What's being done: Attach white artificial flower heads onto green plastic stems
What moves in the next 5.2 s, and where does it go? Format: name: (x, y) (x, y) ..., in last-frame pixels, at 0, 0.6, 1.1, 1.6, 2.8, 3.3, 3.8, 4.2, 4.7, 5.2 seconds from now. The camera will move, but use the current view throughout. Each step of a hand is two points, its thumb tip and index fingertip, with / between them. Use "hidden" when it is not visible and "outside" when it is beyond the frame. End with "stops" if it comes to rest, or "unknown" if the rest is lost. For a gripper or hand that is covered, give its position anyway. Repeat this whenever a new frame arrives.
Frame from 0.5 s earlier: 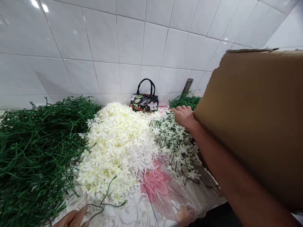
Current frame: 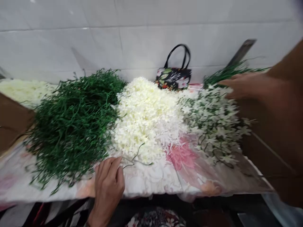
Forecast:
forked green plastic stem: (136, 158) (136, 159) (142, 162) (143, 177) (143, 177) (145, 177) (144, 176) (144, 175) (142, 181) (148, 200)
white flower head: hidden hidden hidden hidden (148, 172) (149, 172) (149, 171) (149, 170) (151, 174) (153, 178)
thin white plastic stamen: hidden hidden hidden hidden hidden hidden (188, 164) (184, 164) (155, 176) (156, 179)
left hand: (117, 166)/(122, 159) (123, 170)/(128, 175) (133, 172)/(136, 164) (140, 170)/(145, 175) (148, 171)/(149, 175) (150, 171)/(150, 175) (149, 170)/(149, 174) (149, 170)/(150, 173) (147, 171)/(150, 173) (148, 184)/(154, 182)

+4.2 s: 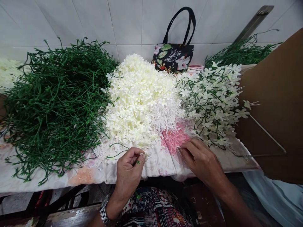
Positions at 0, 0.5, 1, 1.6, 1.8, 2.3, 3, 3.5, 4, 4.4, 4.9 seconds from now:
forked green plastic stem: (139, 161) (137, 167) (142, 184) (136, 176) (133, 172) (142, 163) (143, 170) (143, 166) (145, 168) stops
white flower head: (144, 156) (146, 159) (149, 163) (147, 168) (146, 165) (156, 163) (147, 165) (147, 161) (148, 161) (151, 164) (151, 166)
thin white plastic stamen: (180, 148) (151, 161) (151, 164) (150, 167) (151, 164) (158, 163) hidden hidden hidden hidden hidden
left hand: (144, 156)/(145, 158) (142, 157)/(145, 158) (142, 169)/(150, 168) (145, 167)/(147, 169) (144, 163)/(145, 166) (141, 164)/(147, 167) (142, 167)/(143, 181) (142, 164)/(140, 179) (144, 165)/(142, 178) (144, 165)/(144, 178) (145, 166)/(147, 177)
right hand: (185, 148)/(183, 153) (157, 162)/(153, 167) (154, 162)/(151, 167) (153, 167)/(150, 174) (148, 172)/(147, 157) (158, 162)/(157, 165) (155, 166)/(149, 172) (154, 160)/(151, 168) (154, 160)/(151, 167) (155, 168)/(150, 157) (155, 165)/(152, 168)

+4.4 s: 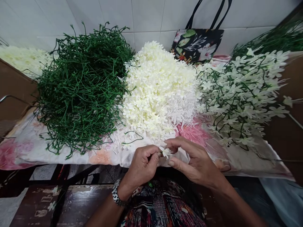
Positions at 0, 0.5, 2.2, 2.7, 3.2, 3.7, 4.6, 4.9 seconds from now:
forked green plastic stem: (160, 153) (160, 155) (150, 156) (158, 139) (163, 136) (164, 139) (150, 140) (151, 137)
white flower head: (166, 153) (165, 155) (146, 151) (150, 139) (153, 137) (156, 142) (150, 136) (151, 132)
thin white plastic stamen: hidden hidden hidden hidden hidden (199, 133) (190, 139) (189, 138)
left hand: (159, 153)/(158, 165) (159, 154)/(161, 164) (163, 151)/(159, 157) (162, 140)/(163, 142) (165, 137)/(167, 138) (166, 139)/(170, 140) (145, 142)/(155, 131) (161, 135)/(170, 135)
right hand: (170, 157)/(166, 145) (170, 154)/(167, 156) (168, 156)/(159, 159) (202, 121)/(195, 124) (208, 125)/(201, 122) (200, 133)/(198, 136) (191, 139)/(189, 143) (190, 139)/(188, 142)

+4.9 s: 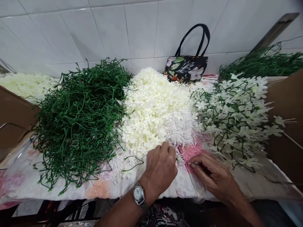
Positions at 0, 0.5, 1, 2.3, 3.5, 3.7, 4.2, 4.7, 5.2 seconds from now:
forked green plastic stem: (152, 164) (154, 158) (157, 171) (154, 175) (163, 188) (161, 186) (158, 181) (156, 181) (155, 183)
white flower head: (153, 158) (154, 152) (147, 166) (147, 181) (150, 190) (151, 188) (151, 183) (149, 182) (145, 181)
white flower head: hidden hidden (173, 179) (171, 179) (168, 186) (166, 185) (163, 181) (164, 180) (164, 185)
thin white plastic stamen: (193, 163) (198, 165) (186, 181) (179, 176) hidden hidden hidden hidden (171, 187)
left hand: (163, 160)/(172, 160) (166, 153)/(167, 154) (173, 176)/(167, 173) (160, 176)/(168, 176) (166, 183)/(162, 199) (164, 182)/(159, 198) (159, 181)/(156, 193) (162, 180)/(162, 190) (160, 180)/(161, 189)
right hand: (194, 163)/(191, 166) (198, 165)/(194, 168) (185, 180)/(183, 183) (176, 176)/(174, 181) (175, 188)/(173, 194) (172, 186)/(170, 192) (167, 180)/(163, 187) (168, 180)/(166, 184) (172, 187)/(167, 190)

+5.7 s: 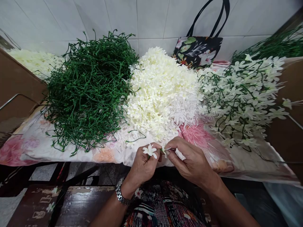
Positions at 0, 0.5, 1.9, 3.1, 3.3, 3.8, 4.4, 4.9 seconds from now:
forked green plastic stem: (158, 151) (156, 152) (157, 152) (154, 154) (155, 152) (156, 154) (152, 151) (152, 149)
white flower head: (150, 151) (150, 150) (152, 150) (153, 149) (153, 148) (157, 149) (150, 146) (146, 147)
left hand: (161, 150)/(161, 158) (160, 149)/(156, 162) (160, 152)/(156, 160) (160, 152)/(156, 160) (161, 150)/(156, 159) (161, 154)/(157, 159) (163, 146)/(159, 158) (160, 144)/(157, 154)
right hand: (171, 150)/(167, 154) (169, 150)/(165, 153) (169, 150)/(166, 155) (169, 149)/(168, 156) (169, 149)/(169, 158) (170, 150)/(169, 158) (170, 149)/(165, 154) (169, 145)/(165, 148)

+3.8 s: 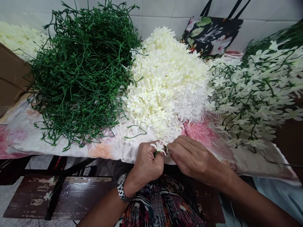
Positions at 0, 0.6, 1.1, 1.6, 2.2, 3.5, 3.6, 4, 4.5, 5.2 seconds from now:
forked green plastic stem: (157, 153) (153, 150) (154, 148) (153, 148) (159, 146) (160, 141) (159, 140) (159, 141) (164, 142) (163, 141)
white flower head: (159, 148) (151, 144) (147, 146) (150, 143) (149, 145) (150, 143) (150, 143) (150, 142) (152, 144) (154, 146)
white flower head: (167, 147) (166, 147) (166, 146) (163, 143) (167, 144) (165, 139) (165, 138) (164, 138) (170, 140) (168, 139)
left hand: (162, 153)/(158, 159) (166, 145)/(160, 158) (163, 143)/(159, 154) (158, 143)/(157, 153) (164, 144)/(164, 151) (161, 138)/(165, 147) (161, 138)/(166, 146) (160, 140)/(165, 144) (163, 141)/(168, 148) (162, 140)/(166, 150)
right hand: (174, 150)/(171, 158) (174, 149)/(168, 154) (174, 145)/(169, 148) (169, 141)/(167, 146) (172, 144)/(169, 147) (170, 139)/(167, 144) (170, 139)/(166, 143) (169, 140)/(165, 142) (175, 138)/(171, 142) (171, 139)/(168, 140)

